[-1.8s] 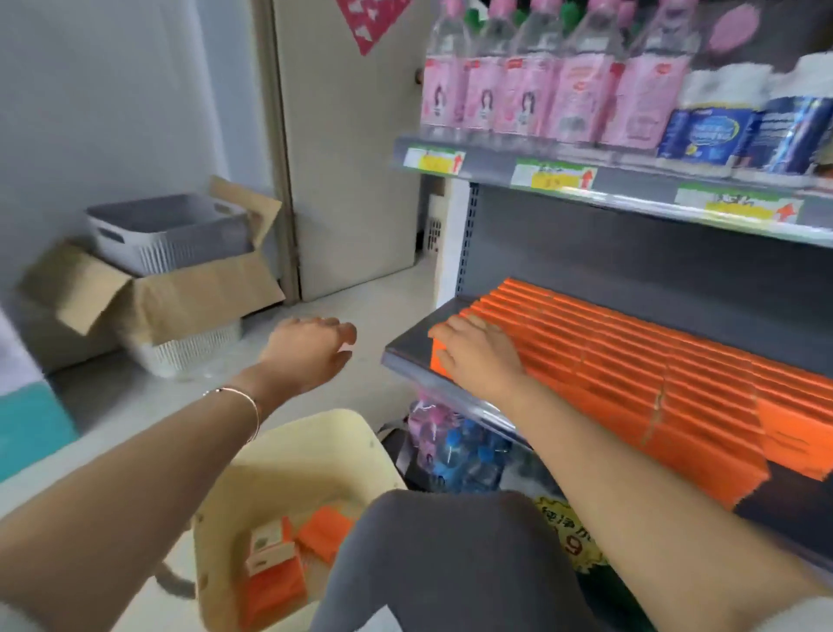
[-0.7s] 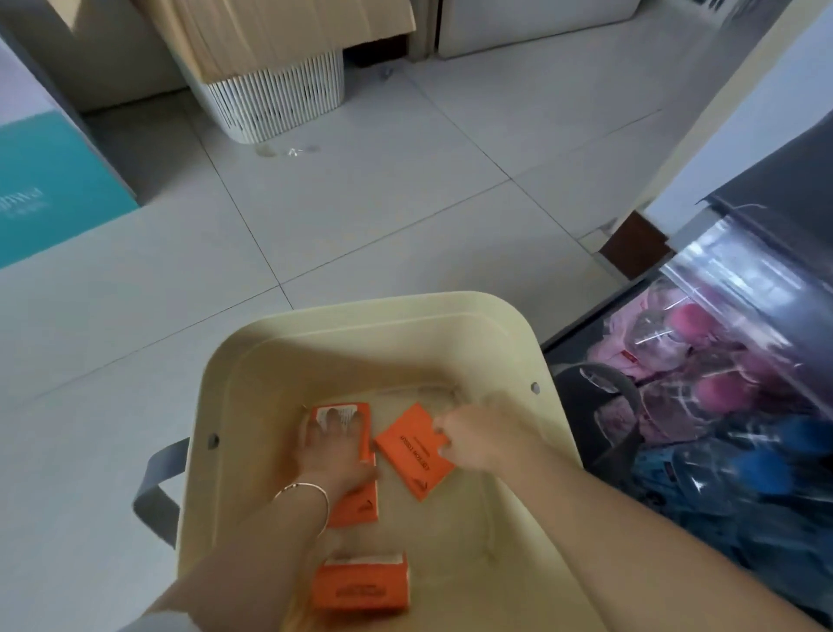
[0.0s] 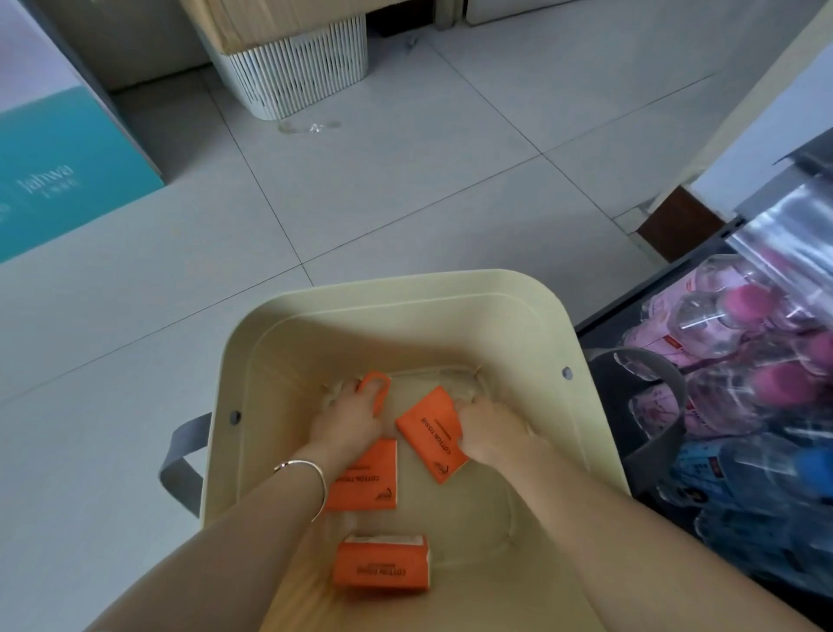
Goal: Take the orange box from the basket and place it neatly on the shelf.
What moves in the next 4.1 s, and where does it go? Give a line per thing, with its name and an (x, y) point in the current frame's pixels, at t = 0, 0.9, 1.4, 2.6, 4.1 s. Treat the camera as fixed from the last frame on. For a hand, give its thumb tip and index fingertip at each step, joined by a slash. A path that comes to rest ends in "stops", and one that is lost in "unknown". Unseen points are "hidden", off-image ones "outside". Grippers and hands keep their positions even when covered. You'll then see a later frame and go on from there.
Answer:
orange tissue pack: (364, 395) (379, 403) (400, 373) hidden hidden
orange tissue pack: (433, 434) (440, 411) (492, 381) hidden hidden
left hand: (377, 418)/(387, 377) (377, 423)/(368, 396) (395, 382)/(385, 354) unknown
right hand: (469, 429)/(460, 410) (435, 426)/(453, 398) (513, 389)/(514, 349) unknown

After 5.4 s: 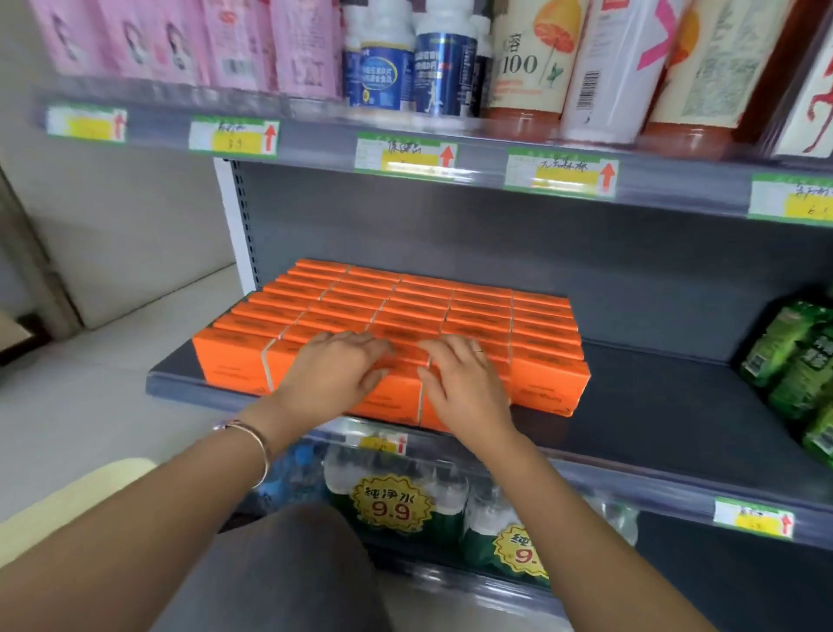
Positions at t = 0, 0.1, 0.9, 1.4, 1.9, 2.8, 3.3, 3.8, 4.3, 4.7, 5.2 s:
orange tissue pack: outside outside outside outside outside (51, 545) (48, 368) (252, 286) (503, 346) (495, 337) (503, 338)
orange tissue pack: outside outside outside outside outside (77, 604) (85, 421) (331, 323) (604, 407) (570, 393) (636, 424)
left hand: (387, 367)/(394, 351) (313, 375)/(312, 366) outside/(21, 619) outside outside (37, 560)/(27, 539) (36, 392)/(31, 350) (225, 316)/(233, 267) (466, 349)/(493, 310) (464, 340)/(489, 302) (475, 342)/(491, 305)
right hand: (421, 369)/(417, 344) (356, 378)/(351, 356) (88, 566)/(82, 559) (143, 616)/(138, 621) outside (125, 582)/(116, 577) (164, 418)/(156, 388) (394, 333)/(382, 286) (603, 400)/(596, 371) (567, 389)/(558, 359) (511, 358)/(520, 301)

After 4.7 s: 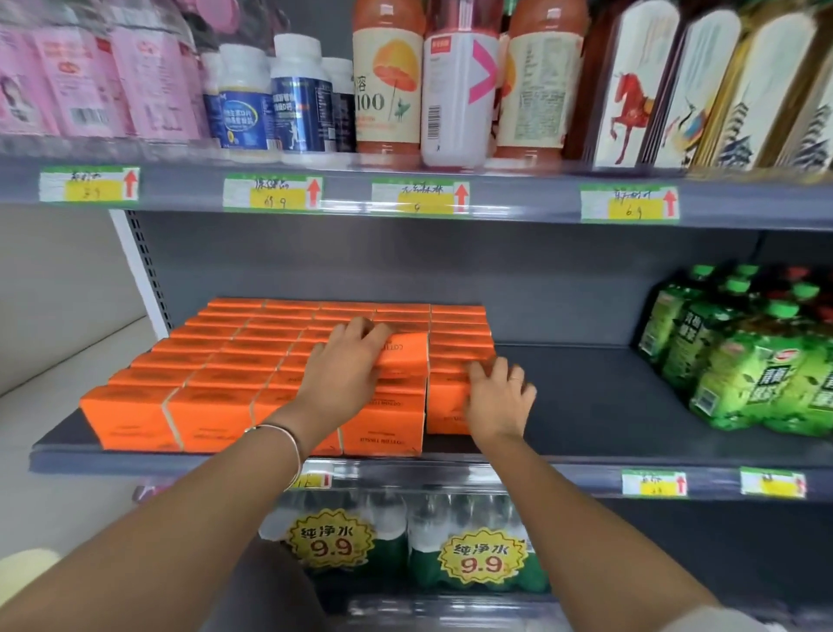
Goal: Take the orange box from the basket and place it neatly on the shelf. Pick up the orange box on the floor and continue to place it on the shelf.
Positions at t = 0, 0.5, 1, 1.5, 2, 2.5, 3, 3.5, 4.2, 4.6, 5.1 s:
orange tissue pack: (397, 354) (406, 354) (483, 406) (458, 422) (456, 421) (457, 427) (455, 424) (463, 425) stops
left hand: (371, 362)/(391, 321) (381, 362)/(392, 324) (402, 419)/(415, 369) (394, 414)/(424, 385) (384, 413)/(412, 384) (383, 433)/(400, 402) (388, 424)/(402, 406) (464, 398)/(474, 387) (656, 569)/(651, 564) (680, 612)/(682, 617) outside
right hand: (481, 393)/(472, 366) (418, 373)/(421, 316) (505, 398)/(505, 384) (468, 429)/(476, 394) (463, 422)/(475, 394) (470, 424)/(470, 388) (470, 405)/(479, 384) (474, 410)/(484, 403) (693, 572)/(694, 550) outside outside

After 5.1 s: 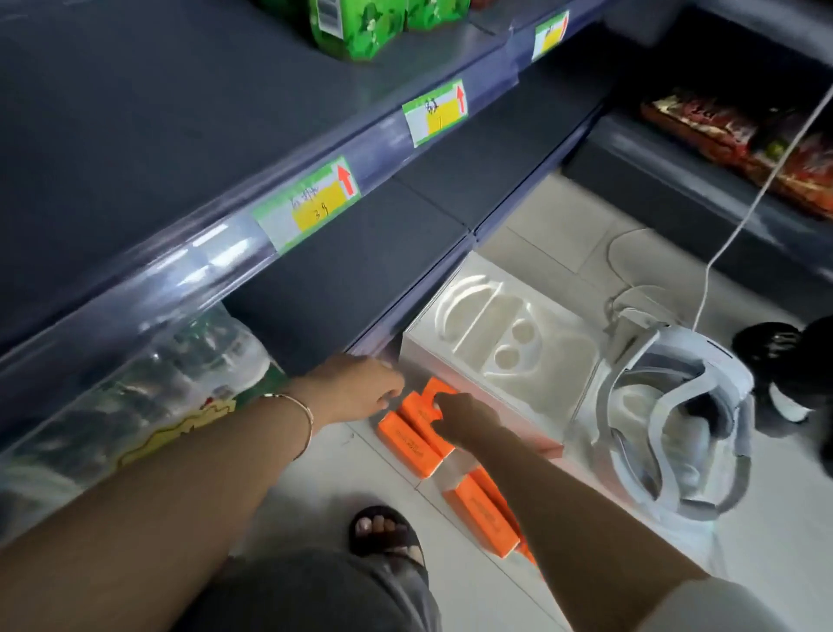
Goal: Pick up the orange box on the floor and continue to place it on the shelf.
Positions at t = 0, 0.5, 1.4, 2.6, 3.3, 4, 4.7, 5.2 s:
orange tissue pack: (409, 444) (414, 454) (412, 382) hidden outside outside outside outside
orange tissue pack: (424, 421) (421, 415) (439, 345) outside outside outside stops
left hand: (389, 390)/(393, 391) (380, 437)/(400, 431) (358, 361)/(390, 327) unknown
right hand: (437, 419)/(436, 404) (420, 426)/(432, 412) (435, 385)/(455, 358) outside outside outside outside outside

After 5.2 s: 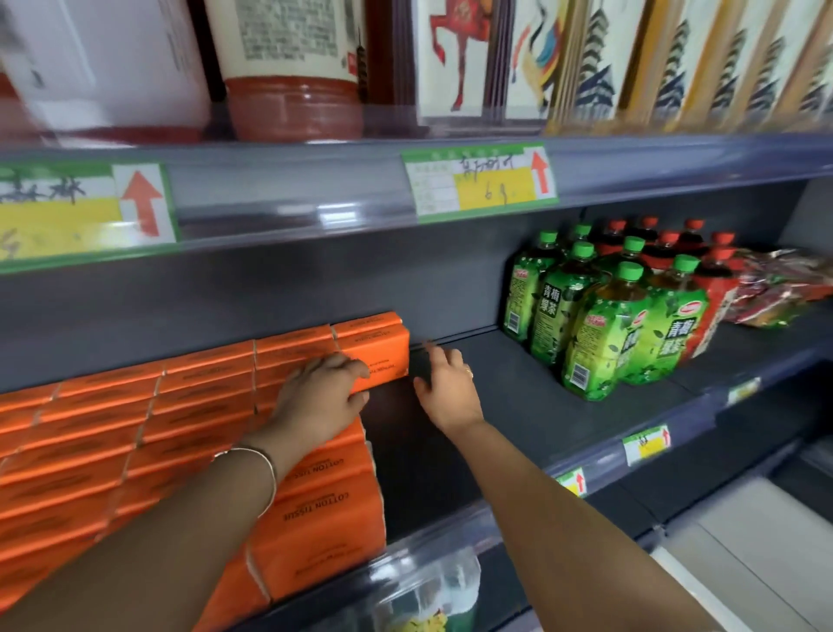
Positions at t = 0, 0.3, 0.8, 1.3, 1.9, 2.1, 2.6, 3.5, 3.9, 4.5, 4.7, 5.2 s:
left hand: (369, 387)/(373, 364) (494, 489)/(500, 476) (457, 533)/(458, 539) (428, 605)/(466, 610) (454, 628)/(475, 626) (461, 628)/(483, 631) outside outside outside outside outside outside
right hand: (420, 378)/(428, 347) (532, 473)/(530, 449) (530, 587)/(529, 558) (516, 618)/(509, 583) outside/(512, 615) outside outside outside outside outside outside outside

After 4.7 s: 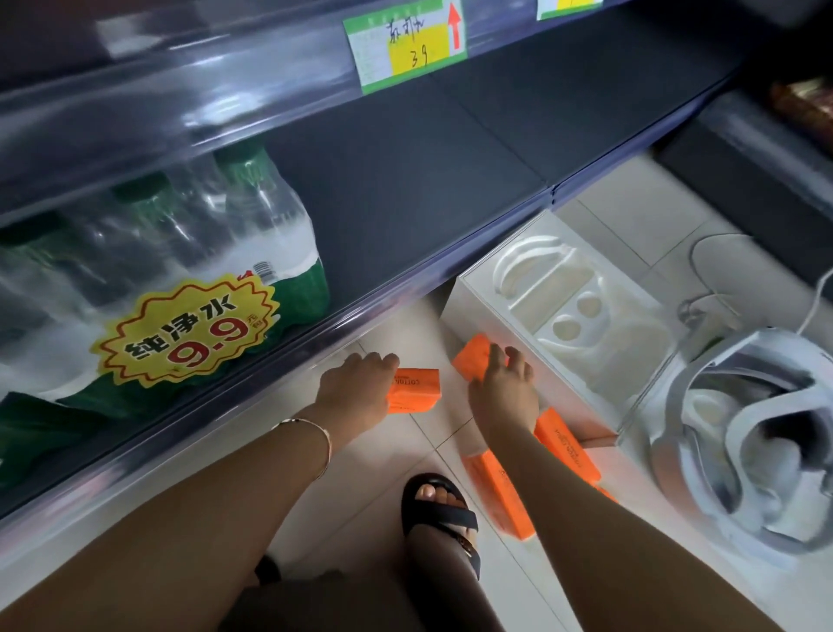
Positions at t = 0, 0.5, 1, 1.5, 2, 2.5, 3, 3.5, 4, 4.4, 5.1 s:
orange tissue pack: (478, 360) (450, 375) (449, 346) outside outside outside outside outside outside outside hidden
orange tissue pack: (409, 390) (399, 377) (370, 344) hidden outside hidden outside outside outside outside hidden
left hand: (385, 386)/(389, 362) (379, 380)/(377, 354) (336, 353)/(333, 291) unknown
right hand: (485, 382)/(497, 346) (456, 380)/(465, 367) (438, 333)/(456, 306) (413, 78)/outside outside outside outside outside outside (572, 389)/(569, 343) (496, 483)/(503, 466)

